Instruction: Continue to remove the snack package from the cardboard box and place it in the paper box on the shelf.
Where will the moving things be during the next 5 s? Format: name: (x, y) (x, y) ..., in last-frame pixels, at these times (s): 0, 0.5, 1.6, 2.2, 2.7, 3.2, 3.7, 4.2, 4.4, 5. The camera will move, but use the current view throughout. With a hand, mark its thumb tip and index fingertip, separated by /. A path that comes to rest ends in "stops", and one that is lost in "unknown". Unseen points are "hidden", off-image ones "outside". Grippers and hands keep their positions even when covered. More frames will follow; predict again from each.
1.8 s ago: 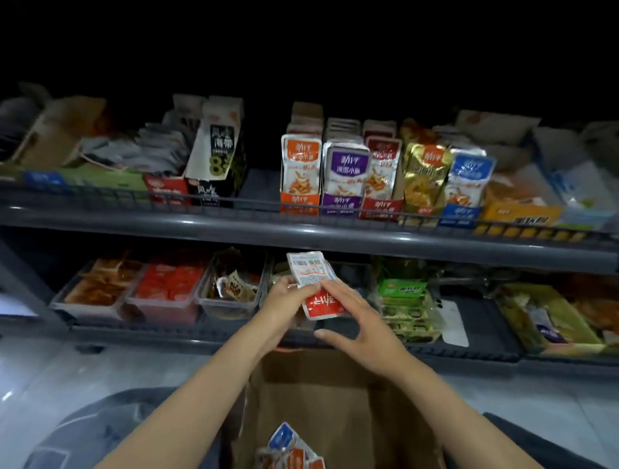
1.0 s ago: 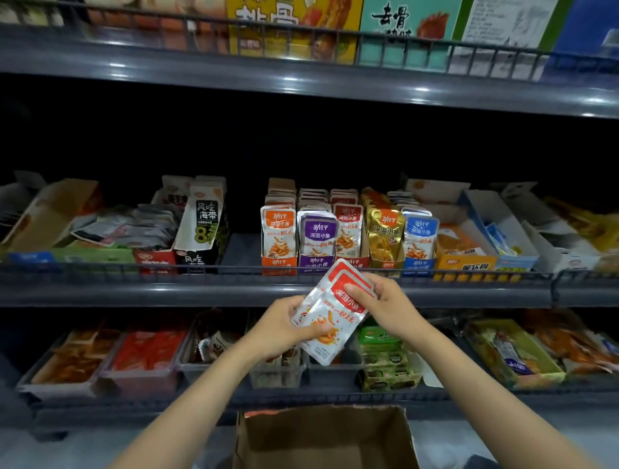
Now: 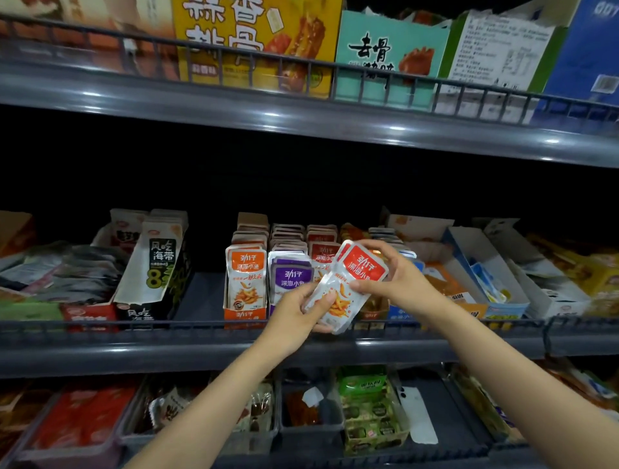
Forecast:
red and white snack packets: (345, 287) (335, 257) (326, 275) (323, 282) stops
left hand: (335, 295)/(337, 285) (319, 306)/(306, 242) (318, 307)/(306, 244) (272, 464)/(260, 386) outside outside outside outside outside outside
right hand: (352, 285)/(356, 242) (334, 255)/(332, 233) (334, 275)/(329, 235) (322, 437)/(319, 374) outside outside outside outside outside outside

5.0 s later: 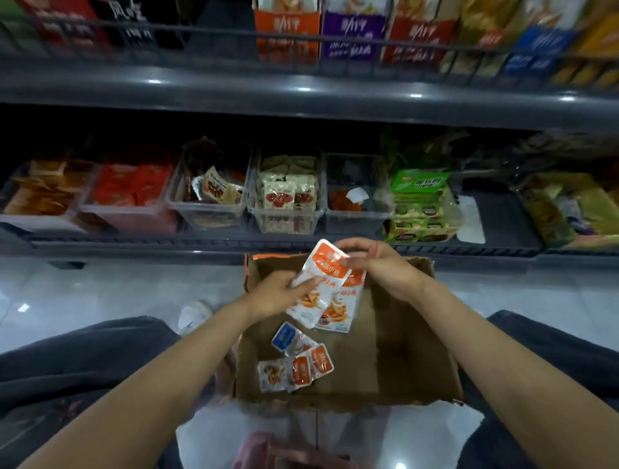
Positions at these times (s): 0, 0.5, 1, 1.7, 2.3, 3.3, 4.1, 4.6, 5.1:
orange and white snack packets: (326, 287) (349, 212) (344, 62) outside outside outside stops
left hand: (322, 280)/(323, 288) (360, 236)/(351, 200) (322, 77)/(336, 87) outside outside (266, 8)/outside (301, 306)/(289, 271) (305, 347)/(291, 317) (298, 339)/(279, 339)
right hand: (337, 262)/(330, 247) (345, 185)/(356, 138) outside outside outside outside (351, 311)/(354, 279) (328, 355)/(337, 340) (301, 370)/(311, 365)

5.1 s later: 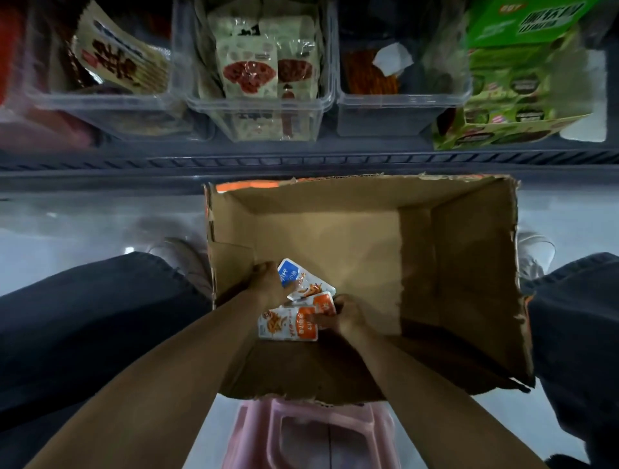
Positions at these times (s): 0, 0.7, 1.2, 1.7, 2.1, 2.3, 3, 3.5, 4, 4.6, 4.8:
orange and white snack packets: (295, 320) (319, 290) (339, 264) (384, 216) hidden hidden hidden hidden hidden hidden hidden
blue and white snack packet: (305, 281) (319, 270) (322, 226) (334, 97) hidden hidden hidden hidden hidden hidden hidden
left hand: (301, 281)/(279, 277) (312, 281)/(306, 265) (330, 256)/(326, 237) (376, 208)/(362, 159) unknown
right hand: (307, 319)/(319, 309) (330, 282)/(336, 275) (363, 233)/(355, 228) (430, 180)/(425, 132) unknown

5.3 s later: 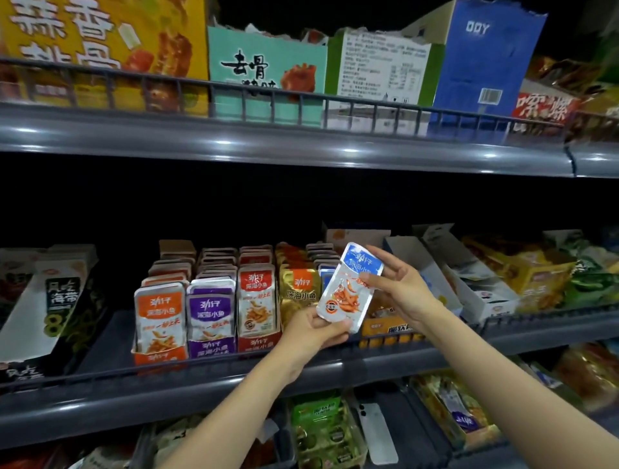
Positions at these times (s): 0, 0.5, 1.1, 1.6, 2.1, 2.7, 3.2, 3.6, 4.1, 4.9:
blue and white snack packet: (350, 287) (350, 280) (338, 300) (337, 301) (337, 301) (328, 297) stops
left hand: (350, 322)/(347, 310) (331, 316)/(326, 279) (332, 328)/(315, 277) (331, 327)/(309, 275) (323, 329)/(301, 272) (303, 333)/(271, 277) (303, 334)/(279, 279) (253, 318)/(235, 256) (232, 314)/(218, 262) (232, 314)/(218, 265)
right hand: (362, 281)/(363, 253) (357, 277)/(358, 249) (335, 312)/(330, 258) (335, 308)/(332, 264) (325, 305)/(329, 257) (294, 311)/(295, 268) (296, 313)/(289, 263) (259, 307)/(260, 259) (251, 309)/(251, 280) (253, 297)/(251, 263)

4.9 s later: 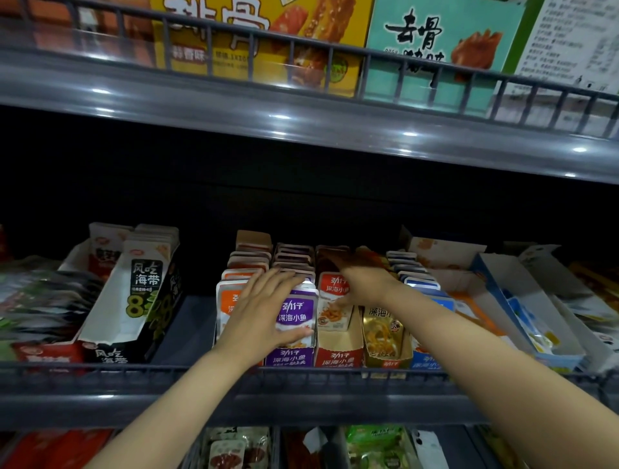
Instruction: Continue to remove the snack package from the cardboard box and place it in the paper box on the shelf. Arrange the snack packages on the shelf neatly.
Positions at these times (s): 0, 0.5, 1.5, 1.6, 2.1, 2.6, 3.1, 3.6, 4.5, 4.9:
orange and white snack packets: (228, 311) (228, 311) (228, 311) (228, 311) (244, 317) (242, 315) (240, 316) (235, 311) stops
left hand: (316, 324)/(304, 267) (317, 329)/(305, 264) (270, 326)/(234, 254) (250, 331)/(208, 259) (259, 341)/(235, 274) (258, 339)/(238, 271) (256, 337)/(230, 257) (256, 333)/(225, 260) (269, 375)/(279, 341) (274, 365)/(279, 344)
right hand: (330, 304)/(327, 265) (320, 290)/(324, 254) (307, 261)/(311, 255) (270, 265)/(278, 250) (234, 316)/(242, 282) (229, 321)/(243, 281) (238, 293)/(251, 266) (285, 330)/(289, 268) (287, 338)/(276, 273) (283, 328)/(275, 260)

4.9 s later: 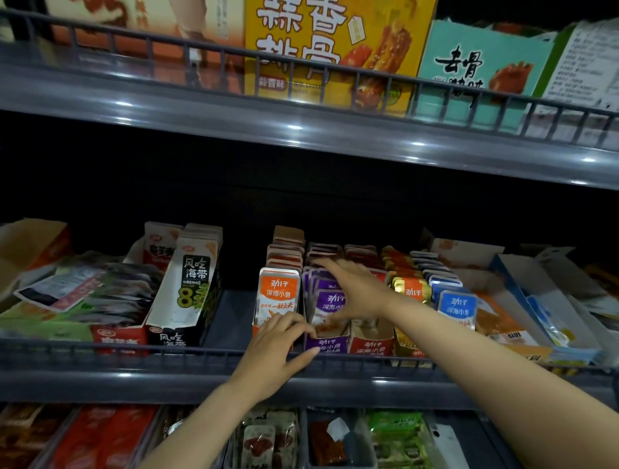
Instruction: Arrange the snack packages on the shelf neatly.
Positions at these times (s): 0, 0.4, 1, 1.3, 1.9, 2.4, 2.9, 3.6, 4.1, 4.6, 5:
orange and white snack packets: (278, 299) (278, 299) (278, 299) (278, 299) (278, 299) (278, 299) (278, 299) (289, 306) (284, 303) stops
purple and white snack packets: (329, 308) (329, 308) (331, 304) (330, 304) (331, 305) (331, 304) (330, 307) (332, 306) (337, 303) stops
left hand: (319, 349)/(319, 332) (329, 335)/(305, 282) (339, 317)/(331, 270) (338, 313)/(326, 270) (332, 313)/(317, 263) (336, 340)/(335, 324) (325, 342)/(307, 323) (317, 309)/(265, 261) (340, 323)/(343, 308) (348, 305)/(346, 294) (348, 305)/(345, 294)
right hand: (322, 318)/(313, 257) (316, 314)/(323, 250) (318, 312)/(333, 263) (315, 308)/(329, 263) (316, 301)/(321, 258) (317, 291)/(318, 264) (319, 294)/(318, 264) (319, 296)/(319, 263) (325, 276)/(319, 269) (370, 284)/(368, 262) (363, 273)/(359, 252)

